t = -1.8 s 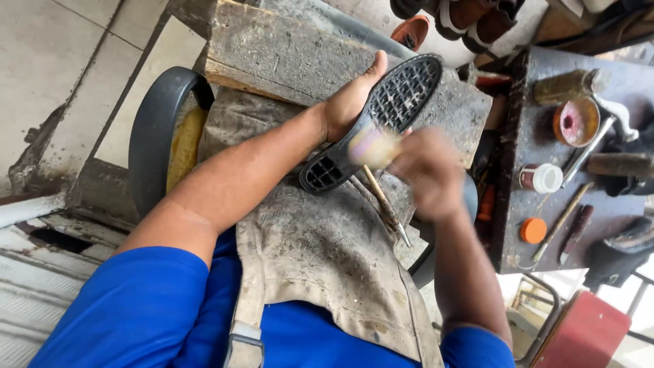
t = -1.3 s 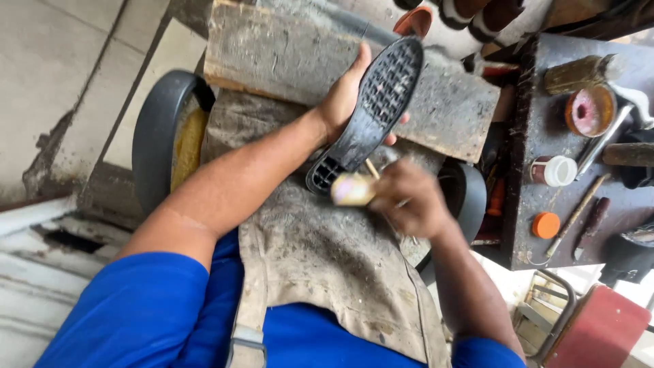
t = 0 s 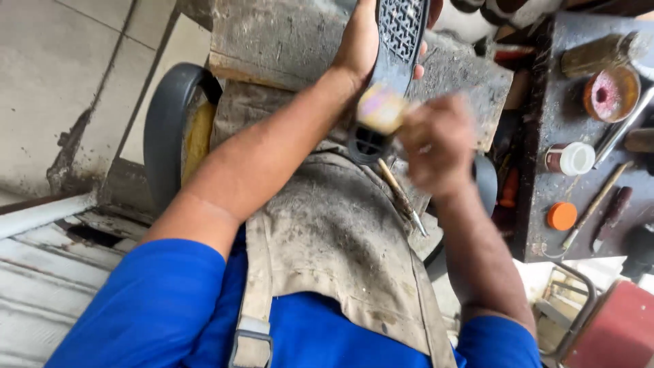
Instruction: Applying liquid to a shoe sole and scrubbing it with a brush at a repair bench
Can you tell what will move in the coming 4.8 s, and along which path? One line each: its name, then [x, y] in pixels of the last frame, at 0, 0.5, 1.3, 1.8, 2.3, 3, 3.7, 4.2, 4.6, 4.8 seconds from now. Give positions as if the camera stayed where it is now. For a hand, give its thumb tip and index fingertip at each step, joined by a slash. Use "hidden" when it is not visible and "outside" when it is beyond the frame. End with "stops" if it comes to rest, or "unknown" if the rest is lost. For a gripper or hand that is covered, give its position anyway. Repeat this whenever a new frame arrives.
black heeled shoe sole: [391, 63] [377, 43] outside outside hidden hidden hidden hidden hidden hidden
black heeled shoe sole with white residue: hidden hidden hidden outside outside outside [519, 78] [448, 143] [383, 92] [357, 72]
wooden scrub brush: [386, 110] [368, 173] [461, 148] outside outside outside [445, 137] [413, 206] [590, 217] [542, 209]
right hand: [401, 136]/[408, 128] [391, 174]/[390, 164] [420, 166]/[449, 135] outside outside [575, 151]/[628, 131] [461, 146]/[485, 134] [453, 177]/[455, 182] [572, 166]/[584, 196] [539, 166]/[550, 191]

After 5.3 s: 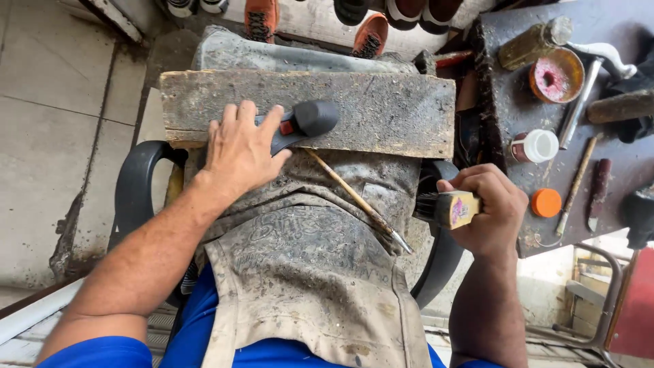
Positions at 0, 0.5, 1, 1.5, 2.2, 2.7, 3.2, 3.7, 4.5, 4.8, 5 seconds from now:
black heeled shoe sole with white residue: [289, 127] [298, 117] [305, 154] [314, 120] [320, 130] [334, 114] [340, 110] [328, 120] [319, 170] [316, 140] [301, 147]
wooden scrub brush: [452, 209] [425, 116] [398, 48] [381, 90] [399, 68] [271, 210] [291, 168] [367, 92] [362, 126] [293, 149] [314, 125]
left hand: [285, 156]/[277, 113] [301, 74]/[306, 51] [318, 82]/[335, 91] [323, 52]/[343, 74] [331, 53]/[360, 87] [344, 44]/[378, 70] [348, 38]/[372, 54] [339, 43]/[363, 50] [311, 219]/[313, 150] [308, 218]/[293, 138] [294, 221]/[257, 124]
right hand: [438, 176]/[459, 195] [431, 145]/[433, 122] [403, 82]/[403, 57] [391, 128]/[383, 128] [399, 100]/[408, 78] [303, 208]/[300, 197] [342, 170]/[329, 171] [384, 117]/[383, 120] [367, 149]/[376, 129] [316, 165]/[323, 145] [325, 149]/[333, 128]

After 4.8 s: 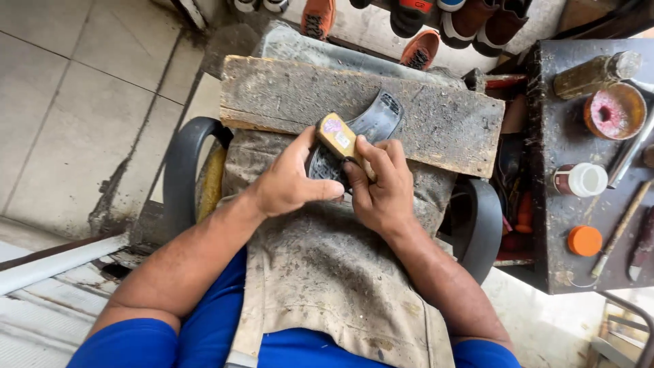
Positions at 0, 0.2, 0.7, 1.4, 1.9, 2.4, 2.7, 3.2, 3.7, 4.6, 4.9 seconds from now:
black heeled shoe sole with white residue: [363, 135] [347, 139] [331, 109] [335, 165] [334, 149] [342, 151] [348, 150] [347, 155] [349, 142] [355, 132] [356, 126]
wooden scrub brush: [340, 140] [363, 120] [360, 97] [340, 139] [364, 167] [392, 109] [412, 79] [409, 68] [390, 122] [419, 90] [399, 108]
left hand: [346, 205]/[344, 128] [334, 204]/[314, 109] [334, 143]/[325, 68] [336, 82]/[374, 108] [334, 70]/[364, 79] [345, 68]/[372, 108] [355, 76]/[386, 100] [366, 79]/[390, 108] [353, 63]/[382, 99] [370, 69]/[400, 93] [368, 50]/[400, 72]
right hand: [359, 159]/[370, 140] [370, 145]/[382, 126] [371, 133]/[379, 100] [394, 110]/[381, 108] [396, 165]/[389, 158] [406, 139]/[411, 126] [414, 101]/[426, 85] [425, 95]/[422, 91] [419, 138]/[414, 136] [433, 111]/[442, 91] [427, 119]/[428, 138]

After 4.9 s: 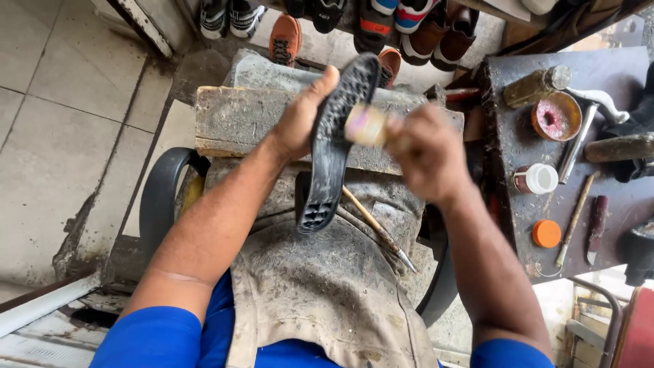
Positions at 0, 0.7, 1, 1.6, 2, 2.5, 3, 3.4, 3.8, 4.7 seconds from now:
black heeled shoe sole with white residue: [332, 145] [332, 151] [331, 166] [340, 162] [319, 150] [331, 154] [356, 139] [339, 134] [346, 135] [327, 192]
wooden scrub brush: [370, 126] [315, 226] [309, 253] [505, 246] [615, 217] [596, 196] [607, 182] [594, 183] stops
long thin paintbrush: [376, 226] [376, 226] [376, 226] [376, 226] [376, 226] [376, 226] [376, 226] [376, 226] [373, 206] outside
left hand: [337, 75]/[368, 93] [326, 88]/[362, 117] [326, 104]/[362, 133] [323, 129]/[370, 149] [319, 133]/[348, 166] [328, 115]/[338, 115] [358, 166]/[359, 104] [341, 164]/[333, 96] [330, 176]/[331, 106] [318, 154]/[338, 165]
right hand: [397, 134]/[399, 152] [347, 201]/[335, 195] [338, 257]/[321, 241] [504, 263]/[498, 246] [603, 230]/[617, 228] [596, 244]/[601, 242] [594, 199]/[603, 197] [447, 241]/[450, 238] [402, 248]/[404, 248] [595, 203]/[616, 196]

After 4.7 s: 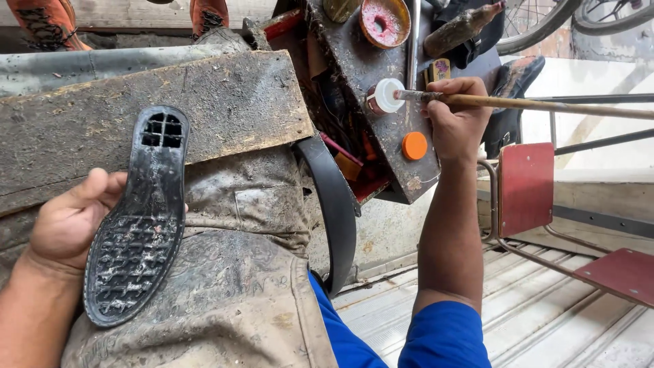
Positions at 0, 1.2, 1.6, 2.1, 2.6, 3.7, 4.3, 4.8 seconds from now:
black heeled shoe sole with white residue: [143, 217] [149, 213] [172, 197] [172, 201] [178, 201] [181, 204] [176, 204] [168, 207]
long thin paintbrush: [531, 104] [452, 129] [450, 126] [269, 155] [265, 150] [260, 212] [265, 204] [282, 187]
left hand: [99, 176]/[142, 176] [127, 97]/[191, 135] [141, 103]/[187, 112] [151, 105]/[190, 125] [157, 107]/[190, 124] [161, 105]/[198, 127] [158, 107]/[194, 130] [157, 104]/[192, 127]
right hand: [434, 106]/[446, 93] [447, 100]/[448, 94] [442, 113]/[442, 106] [202, 163]/[215, 148] [188, 144]/[204, 136] [155, 163]/[174, 167] [173, 148]/[194, 149] [173, 134]/[198, 136]

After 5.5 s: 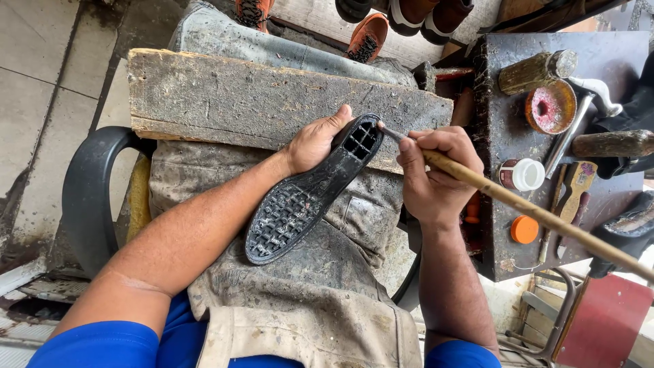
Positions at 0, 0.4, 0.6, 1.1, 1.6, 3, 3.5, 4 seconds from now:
long thin paintbrush: [521, 204] [525, 197] [521, 197] [491, 248] [491, 258] [518, 198] [508, 203] [566, 216]
right hand: [405, 136]/[419, 146] [404, 132]/[419, 140] [401, 132]/[414, 139] [364, 172]/[372, 184] [368, 170]/[373, 184] [397, 136]/[412, 143] [392, 143]/[410, 151] [402, 189]/[417, 189]

